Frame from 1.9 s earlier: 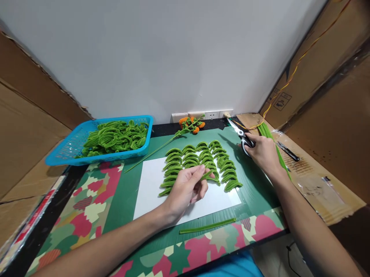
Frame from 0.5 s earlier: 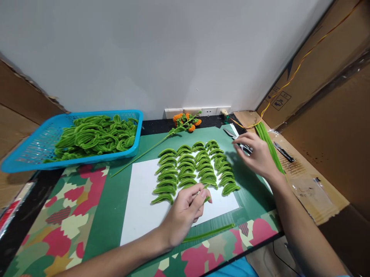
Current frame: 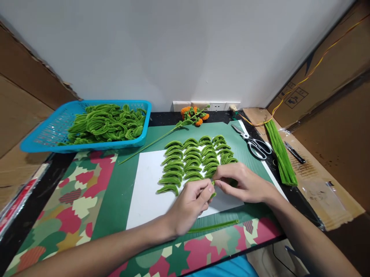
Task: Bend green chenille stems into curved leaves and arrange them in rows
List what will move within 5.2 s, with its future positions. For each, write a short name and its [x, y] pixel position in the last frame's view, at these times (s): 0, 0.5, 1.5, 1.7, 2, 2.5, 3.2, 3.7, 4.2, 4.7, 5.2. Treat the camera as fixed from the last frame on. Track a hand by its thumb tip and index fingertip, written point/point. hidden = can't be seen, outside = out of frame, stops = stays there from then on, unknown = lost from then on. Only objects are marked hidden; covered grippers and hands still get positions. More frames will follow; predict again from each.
short green chenille stem: [212, 183] [213, 185] [212, 184] [214, 184] [218, 189] [222, 195] [218, 189] [220, 185] [220, 174] [224, 162] [227, 166]
short green chenille stem: [211, 197] [201, 195] [198, 196] [198, 199] [199, 202] [215, 212] [216, 205] [214, 204] [213, 206] [212, 205] [206, 208]
left hand: [217, 185]/[208, 200] [218, 188]/[206, 201] [216, 184]/[206, 201] [217, 184]/[207, 202] [220, 191]/[209, 209] [223, 198]/[214, 217] [223, 196]/[212, 212] [223, 191]/[211, 206] [220, 184]/[216, 201] [218, 184]/[220, 200] [227, 200]/[222, 209]
right hand: [217, 183]/[221, 190] [219, 183]/[222, 190] [221, 182]/[220, 188] [221, 183]/[219, 189] [225, 189]/[222, 195] [227, 198]/[224, 198] [220, 188]/[222, 192] [225, 184]/[228, 187] [221, 179]/[219, 174] [223, 162]/[217, 159] [225, 162]/[219, 160]

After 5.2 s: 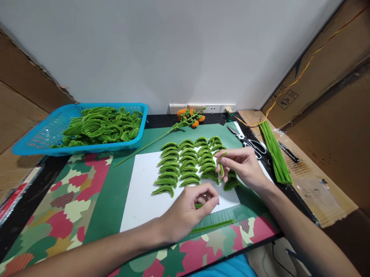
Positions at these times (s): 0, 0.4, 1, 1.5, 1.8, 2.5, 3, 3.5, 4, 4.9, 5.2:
short green chenille stem: [221, 165] [223, 167] [212, 186] [213, 185] [211, 184] [211, 180] [211, 182] [206, 184] [204, 181] [205, 176] [204, 176]
short green chenille stem: [199, 205] [205, 200] stops
left hand: [222, 199]/[217, 209] [219, 196]/[225, 204] [215, 193]/[219, 180] [215, 191]/[218, 187] [214, 185]/[212, 181] [210, 184]/[208, 184] [212, 184]/[211, 180] [211, 182]/[209, 179] [206, 183]/[208, 178] [206, 180]/[203, 172] [203, 177]/[202, 174]
right hand: [219, 161]/[214, 159] [220, 164]/[214, 160] [213, 189]/[210, 190] [213, 184]/[209, 183] [214, 182]/[212, 181] [214, 183]/[211, 180] [214, 183]/[210, 182] [212, 187]/[204, 184] [210, 187]/[205, 189] [212, 181]/[210, 187] [210, 180]/[210, 183]

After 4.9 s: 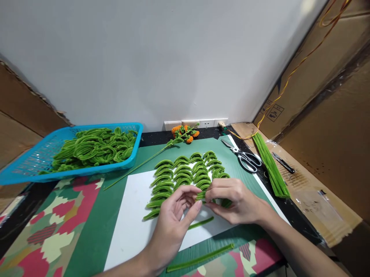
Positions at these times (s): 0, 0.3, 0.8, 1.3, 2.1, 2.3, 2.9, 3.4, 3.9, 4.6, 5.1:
left hand: [202, 201]/[199, 192] [199, 198]/[198, 194] [201, 201]/[195, 196] [204, 202]/[197, 194] [201, 198]/[199, 200] [202, 193]/[197, 198] [206, 193]/[200, 194] [202, 196]/[202, 195] [204, 193]/[202, 193] [208, 196]/[203, 195] [207, 194]/[201, 199]
right hand: [208, 202]/[207, 209] [206, 201]/[206, 205] [208, 204]/[207, 210] [207, 200]/[206, 208] [213, 201]/[200, 195] [215, 201]/[202, 198] [213, 197]/[204, 197] [210, 194]/[204, 196] [204, 193]/[204, 191] [212, 193]/[210, 199] [209, 197]/[206, 204]

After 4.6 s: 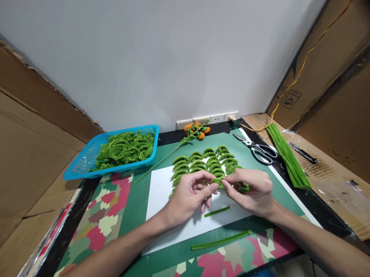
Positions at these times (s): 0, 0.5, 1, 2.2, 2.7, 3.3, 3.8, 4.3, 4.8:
left hand: [221, 185]/[217, 184] [221, 183]/[215, 187] [218, 183]/[216, 184] [222, 181]/[215, 188] [225, 186]/[219, 193] [212, 181]/[215, 181] [219, 183]/[219, 184] [214, 188]/[221, 185] [221, 186]/[222, 194]
right hand: [225, 182]/[224, 187] [222, 185]/[220, 191] [222, 186]/[219, 190] [227, 187]/[216, 185] [225, 188]/[219, 191] [221, 179]/[217, 180] [226, 183]/[220, 186] [223, 181]/[226, 192] [228, 185]/[225, 193]

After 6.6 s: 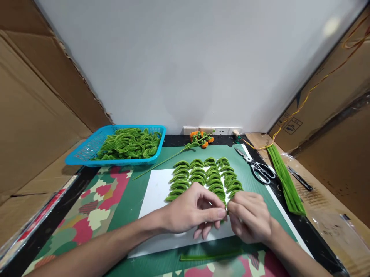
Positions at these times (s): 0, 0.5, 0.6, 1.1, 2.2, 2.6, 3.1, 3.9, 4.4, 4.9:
short green chenille stem: [226, 209] [225, 211] [223, 209] [230, 208] [225, 200] [222, 195] [224, 198] [223, 197] [224, 197] [222, 194]
left hand: [232, 216]/[225, 227] [217, 220]/[226, 227] [215, 217]/[226, 225] [234, 211]/[229, 218] [221, 202]/[221, 207] [219, 197]/[215, 208] [221, 196]/[215, 202] [218, 197]/[217, 201] [222, 196]/[216, 207] [217, 197]/[214, 204]
right hand: [232, 212]/[226, 219] [226, 214]/[227, 225] [227, 212]/[227, 222] [233, 209]/[232, 215] [228, 197]/[227, 205] [227, 197]/[225, 205] [229, 194]/[229, 205] [228, 194]/[228, 204] [228, 196]/[230, 205] [225, 194]/[225, 202]

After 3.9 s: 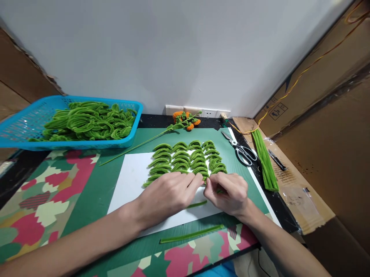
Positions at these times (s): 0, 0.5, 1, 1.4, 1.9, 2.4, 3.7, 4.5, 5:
short green chenille stem: [205, 183] [205, 183] [203, 180] [203, 181] [201, 182] [201, 181] [206, 179] [203, 195] [201, 194]
left hand: [199, 183]/[198, 187] [204, 182]/[197, 193] [198, 183]/[194, 191] [198, 184]/[198, 185] [197, 182]/[196, 187] [196, 182]/[195, 186] [199, 181]/[200, 180] [197, 199]/[195, 204] [195, 201]/[195, 203]
right hand: [210, 179]/[210, 190] [209, 181]/[211, 191] [207, 179]/[207, 188] [207, 182]/[208, 191] [206, 181]/[204, 185] [204, 183]/[199, 183] [214, 175]/[212, 182] [236, 153]/[237, 167] [258, 142]/[255, 147]

